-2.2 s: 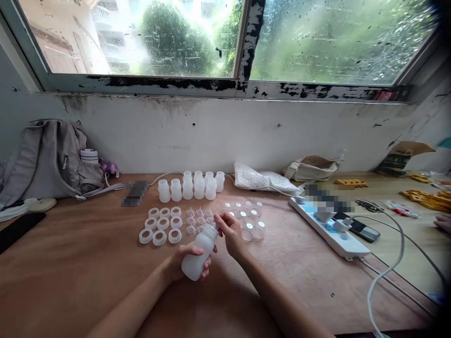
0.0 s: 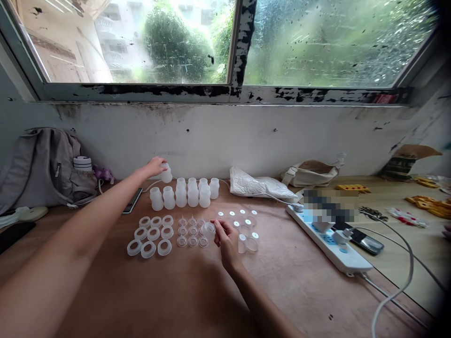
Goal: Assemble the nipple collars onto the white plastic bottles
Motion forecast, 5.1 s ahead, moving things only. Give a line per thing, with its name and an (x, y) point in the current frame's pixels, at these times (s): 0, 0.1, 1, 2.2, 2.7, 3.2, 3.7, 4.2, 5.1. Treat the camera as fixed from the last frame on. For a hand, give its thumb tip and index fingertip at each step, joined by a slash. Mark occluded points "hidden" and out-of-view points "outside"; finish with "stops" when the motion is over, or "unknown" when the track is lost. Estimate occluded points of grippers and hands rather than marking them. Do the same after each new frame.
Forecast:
white plastic bottle: (165, 173) (169, 181) hidden (167, 186) stops
white collar ring: (209, 229) hidden hidden (183, 248) (180, 244) (168, 232) (156, 229) (124, 270) (130, 224)
clear silicone nipple: (213, 225) hidden hidden (189, 241) (189, 242) (182, 253) stops
left hand: (168, 168)/(167, 164) (169, 175)/(169, 171) (183, 185)/(187, 181) (188, 252)/(190, 237) (186, 249)/(189, 233) (175, 235)/(173, 223) (161, 230)/(156, 219) (127, 273)/(129, 257) (133, 223)/(136, 214)

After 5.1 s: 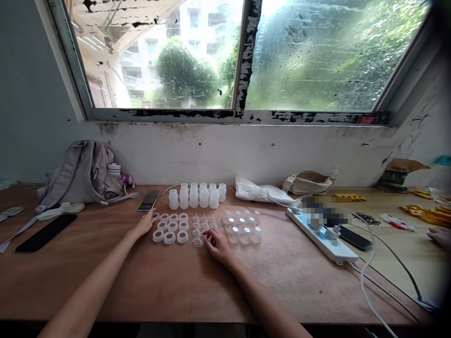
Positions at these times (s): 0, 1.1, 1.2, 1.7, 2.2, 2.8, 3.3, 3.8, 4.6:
clear silicone nipple: (197, 241) (196, 242) (198, 239) (207, 233) (205, 231) (206, 229) (203, 231) stops
white collar ring: (183, 237) (183, 237) (183, 237) (183, 234) (197, 232) (200, 234) stops
left hand: (156, 217)/(158, 210) (191, 233)/(189, 228) (190, 234)/(189, 228) (188, 234)/(185, 227) (199, 237)/(200, 225) (201, 241)/(202, 227) (201, 237)/(204, 225) (200, 235)/(202, 229) (200, 236)/(201, 231)
right hand: (206, 239)/(203, 236) (201, 243)/(199, 239) (202, 241)/(201, 238) (207, 235)/(206, 230) (207, 235)/(206, 228) (207, 233)/(207, 226) (204, 232)/(205, 228) stops

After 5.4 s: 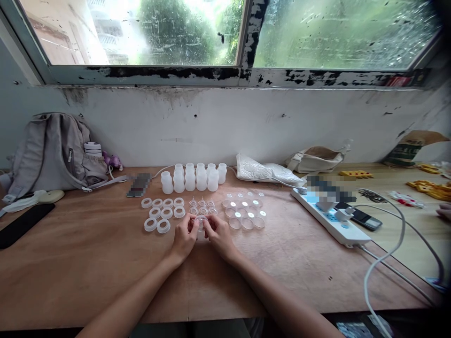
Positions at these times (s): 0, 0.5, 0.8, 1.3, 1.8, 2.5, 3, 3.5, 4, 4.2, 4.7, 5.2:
white plastic bottle: (166, 183) (166, 183) (166, 183) (166, 183) (166, 183) (166, 183) (166, 183) (166, 183) (166, 183) (166, 183) (166, 183) (175, 192)
clear silicone nipple: (201, 222) (201, 222) (201, 222) (201, 222) (200, 222) (200, 223) (198, 221) (197, 222) (202, 218) (207, 217) (209, 214) (213, 210)
white collar ring: (200, 223) (200, 223) (200, 223) (200, 223) (200, 223) (199, 223) (198, 220) (197, 220) (197, 218) (202, 217) (204, 215) (208, 210)
left hand: (199, 220)/(199, 223) (200, 222)/(199, 225) (200, 223)/(199, 225) (201, 225)/(200, 224) (200, 225)/(201, 224) (200, 224)/(200, 220) (199, 222)/(197, 217) (194, 218)/(197, 213) (201, 222)/(200, 213) (192, 213)/(192, 204) (171, 183)/(161, 175) (180, 194)/(172, 184)
right hand: (204, 220)/(201, 222) (204, 221)/(202, 224) (203, 221)/(202, 224) (204, 221)/(204, 225) (204, 222)/(205, 225) (204, 223)/(202, 223) (204, 221)/(202, 219) (207, 217)/(205, 216) (207, 218)/(207, 219) (212, 215)/(212, 216) (214, 214)/(213, 215) (218, 210)/(217, 212)

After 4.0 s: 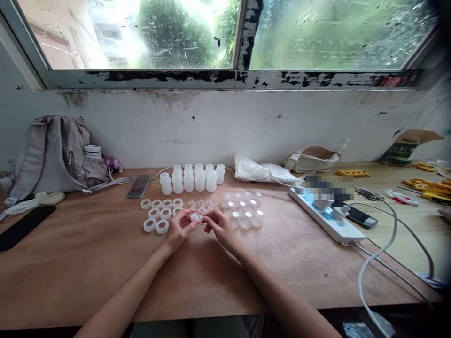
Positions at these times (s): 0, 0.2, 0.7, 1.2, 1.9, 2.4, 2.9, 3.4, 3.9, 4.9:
white plastic bottle: (166, 184) (166, 184) (165, 184) (173, 192) (200, 219) (199, 220) (198, 220) (200, 222) (199, 222) (209, 233)
clear silicone nipple: (200, 218) (205, 217) (207, 214) (211, 210) (215, 211) (215, 212) (215, 214) (217, 216) (216, 216) (219, 220)
white collar ring: (195, 218) (200, 217) (202, 215) (206, 210) (210, 213) (210, 214) (210, 215) (211, 218) (211, 217) (217, 223)
left hand: (198, 222)/(198, 213) (190, 213)/(190, 205) (170, 184)/(160, 177) (179, 195)/(171, 185) (203, 225)/(201, 210) (202, 224)/(201, 210) (202, 226)/(201, 210) (203, 229)/(204, 214) (203, 227)/(202, 212) (218, 244)/(217, 230)
right hand: (205, 217)/(205, 218) (210, 214)/(209, 216) (211, 214)/(210, 215) (215, 210)/(214, 211) (219, 208)/(217, 206) (219, 208)/(217, 208) (218, 208)/(219, 213) (219, 209)/(223, 221) (218, 209)/(221, 219) (208, 222)/(208, 222)

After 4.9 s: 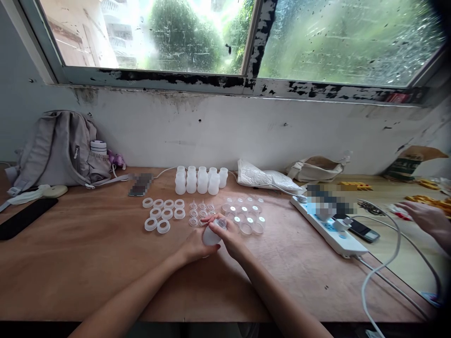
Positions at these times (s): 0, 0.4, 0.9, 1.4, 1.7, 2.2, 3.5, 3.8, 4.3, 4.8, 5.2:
white plastic bottle: (211, 236) (202, 230) (194, 216) (192, 215) (194, 215) (197, 217) (204, 232) (205, 233) (198, 214) (163, 181) (166, 183)
clear silicone nipple: (221, 223) (213, 222) (207, 210) (203, 210) (205, 209) (209, 210) (221, 228) (221, 228) (215, 203) (158, 161) (165, 169)
white collar ring: (219, 226) (211, 224) (203, 212) (200, 211) (201, 211) (205, 212) (216, 229) (216, 229) (209, 207) (159, 168) (166, 174)
clear bottle cap: hidden (233, 227) (233, 227) (229, 216) (225, 212) (216, 210) (222, 229) (222, 229) (214, 205) (159, 162) (165, 170)
left hand: (219, 248)/(218, 234) (208, 235)/(206, 221) (203, 221)/(194, 208) (200, 221)/(193, 207) (200, 220)/(194, 206) (203, 223)/(198, 209) (209, 243)/(207, 225) (209, 242)/(207, 227) (204, 221)/(198, 209) (170, 177)/(163, 174) (172, 184)/(165, 177)
right hand: (211, 224)/(210, 225) (202, 220)/(202, 218) (232, 217)/(225, 208) (239, 224)/(229, 218) (233, 221)/(229, 219) (223, 204)/(224, 212) (224, 217)/(217, 227) (225, 217)/(217, 227) (227, 206)/(214, 212) (217, 212)/(207, 217) (211, 214)/(204, 221)

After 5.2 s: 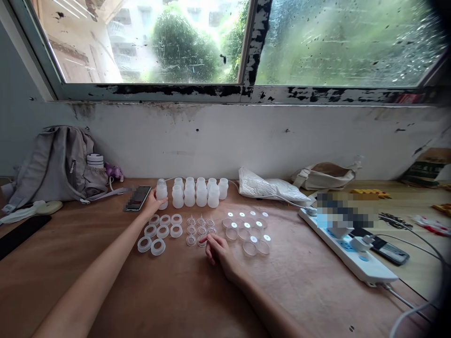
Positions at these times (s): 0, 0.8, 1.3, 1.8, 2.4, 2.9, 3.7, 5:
white collar ring: (176, 231) (176, 231) (177, 231) (200, 235) (201, 240) (201, 241) stops
left hand: (168, 197)/(161, 190) (169, 202)/(162, 193) (183, 232)/(180, 221) (203, 242)/(201, 227) (204, 248)/(204, 233) (205, 250)/(206, 231) (199, 245)/(206, 234) (204, 240)/(203, 244)
right hand: (209, 234)/(201, 242) (213, 234)/(211, 245) (214, 242)/(216, 238) (217, 236)/(215, 228) (211, 245)/(209, 229) (209, 240)/(210, 231) (205, 244)/(207, 238) (206, 239)/(207, 242)

